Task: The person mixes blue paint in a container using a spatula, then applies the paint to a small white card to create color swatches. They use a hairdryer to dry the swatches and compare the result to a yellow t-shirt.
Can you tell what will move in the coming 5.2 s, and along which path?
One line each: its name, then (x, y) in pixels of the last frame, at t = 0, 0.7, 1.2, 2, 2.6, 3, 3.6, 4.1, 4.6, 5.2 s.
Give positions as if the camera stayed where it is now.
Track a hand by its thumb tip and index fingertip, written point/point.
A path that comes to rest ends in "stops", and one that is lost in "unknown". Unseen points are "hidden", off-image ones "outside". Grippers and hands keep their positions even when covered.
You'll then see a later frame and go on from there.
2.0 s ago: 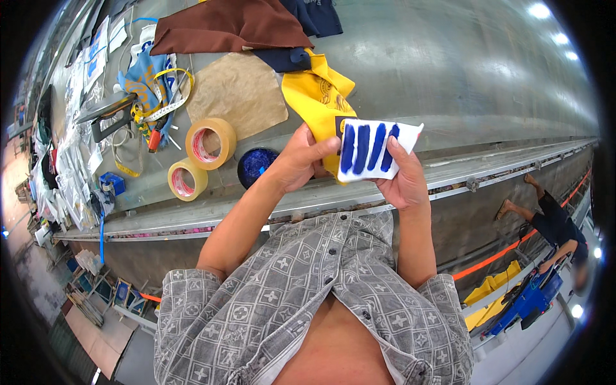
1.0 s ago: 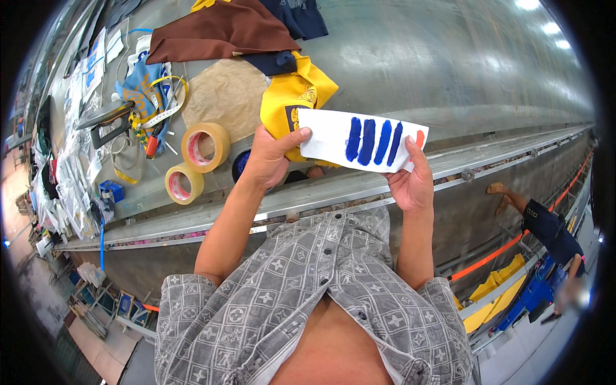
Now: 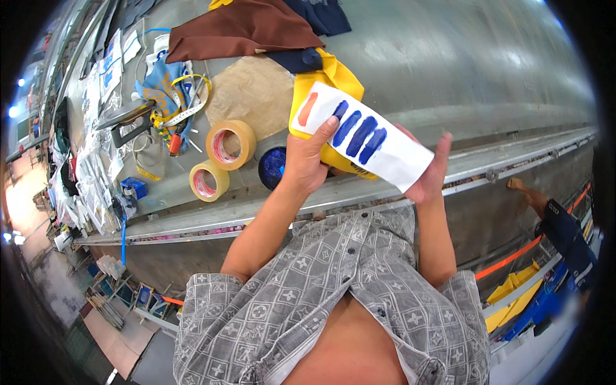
white card with blue paint swatches: (362, 136) (365, 118) (422, 108) (406, 132) (403, 131) (402, 128) (410, 126) (362, 178) (158, 169) (193, 230)
yellow printed t-shirt fabric: (325, 85) (324, 85) (330, 111) (348, 117) (348, 119) (349, 120) (348, 112) (286, 30) stops
left hand: (340, 124)/(329, 98) (334, 115)/(322, 97) (324, 113)/(331, 102) (361, 141)/(365, 133) (364, 145)/(365, 136) (367, 146)/(367, 135) (354, 122)/(355, 111) (337, 181)/(341, 164) (156, 182)/(161, 175) (273, 196)/(290, 167)
right hand: (446, 138)/(386, 130) (414, 135)/(398, 124) (444, 123)/(448, 112) (400, 138)/(400, 125) (392, 136)/(393, 123) (389, 134)/(391, 121) (407, 134)/(406, 121) (378, 161)/(372, 134) (438, 239)/(410, 193) (397, 337)/(410, 314)

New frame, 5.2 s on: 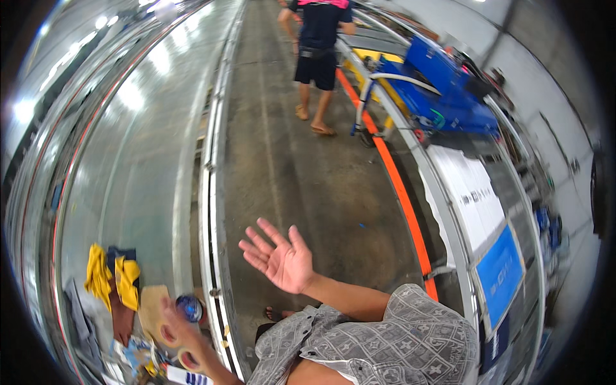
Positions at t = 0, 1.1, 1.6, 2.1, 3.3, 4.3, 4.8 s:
left hand: (167, 314)/(163, 302) (323, 200)/(321, 214) (270, 156)/(271, 159) (260, 160)/(261, 164) (252, 83)/(252, 85) outside outside
right hand: (294, 227)/(260, 222) (356, 219)/(356, 224) (345, 226)/(345, 232) (343, 112)/(344, 113) (302, 57)/(302, 59) (289, 51)/(289, 52) (286, 38)/(286, 40)

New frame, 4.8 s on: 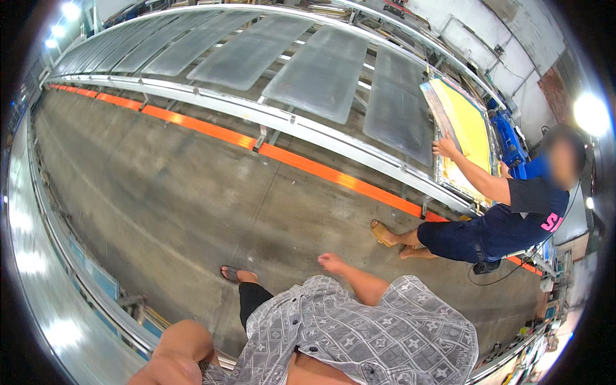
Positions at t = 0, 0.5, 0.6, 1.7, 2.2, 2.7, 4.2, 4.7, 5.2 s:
right hand: (317, 260)/(316, 258) (264, 245)/(264, 245) (255, 237)/(255, 238) (176, 57)/(182, 56) (74, 56)/(73, 55) unknown

